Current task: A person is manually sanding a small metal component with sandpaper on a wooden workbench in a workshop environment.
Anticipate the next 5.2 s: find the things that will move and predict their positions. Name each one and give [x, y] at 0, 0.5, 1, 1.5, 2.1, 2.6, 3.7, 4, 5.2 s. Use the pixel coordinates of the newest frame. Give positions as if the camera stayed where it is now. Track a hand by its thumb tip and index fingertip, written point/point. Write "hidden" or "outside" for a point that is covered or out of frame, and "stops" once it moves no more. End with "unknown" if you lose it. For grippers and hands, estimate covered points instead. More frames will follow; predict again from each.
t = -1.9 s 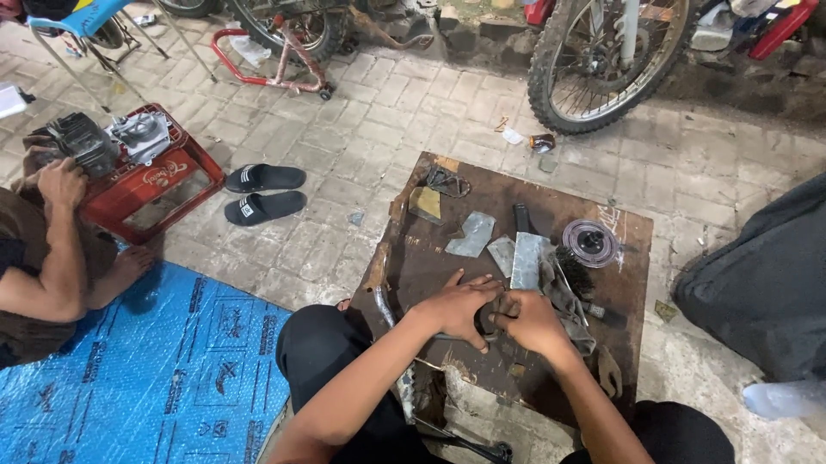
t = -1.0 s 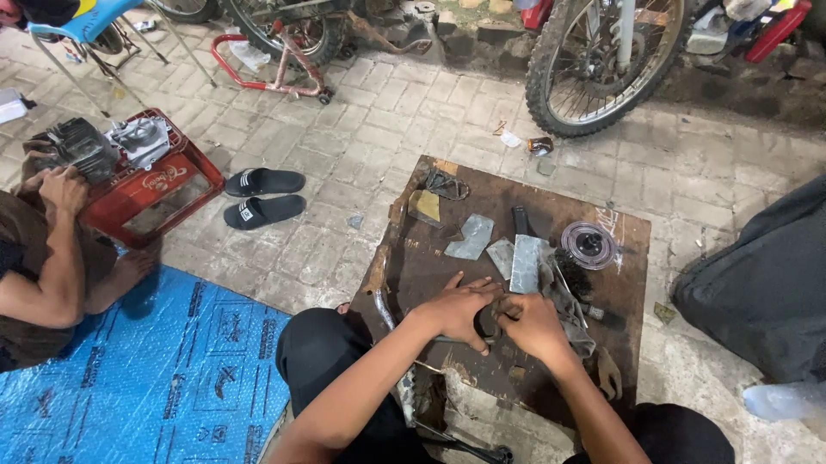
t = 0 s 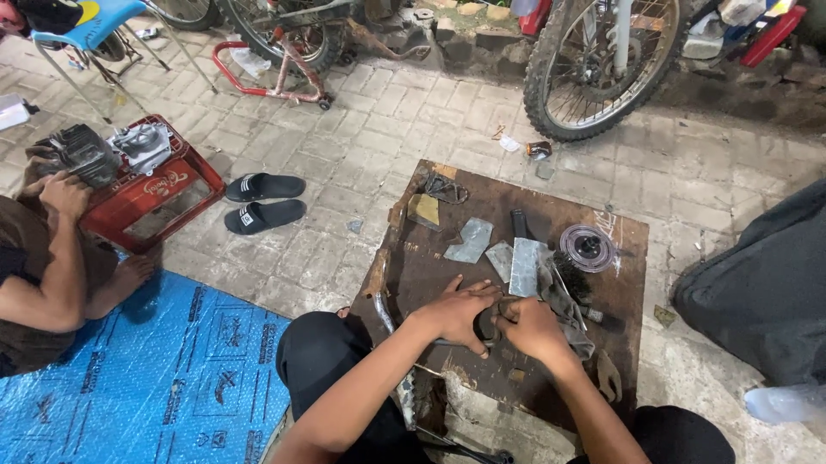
right hand: [498, 323]/[502, 332] [494, 314]/[503, 331] [497, 308]/[509, 325] [494, 306]/[508, 327] [494, 303]/[507, 323] [494, 310]/[506, 329] [496, 311]/[505, 326] [496, 317]/[508, 331] [490, 318]/[507, 334]

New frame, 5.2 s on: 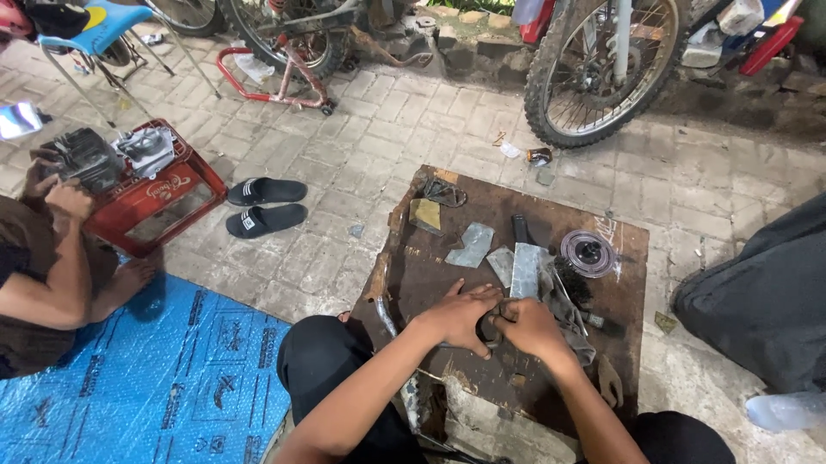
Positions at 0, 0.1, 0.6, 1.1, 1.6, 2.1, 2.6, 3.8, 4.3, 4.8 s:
right hand: [492, 321]/[509, 337] [491, 315]/[507, 334] [498, 321]/[513, 336] [506, 317]/[511, 336] [497, 313]/[498, 320] [500, 313]/[503, 324] [497, 312]/[501, 319] [495, 326]/[504, 333] stops

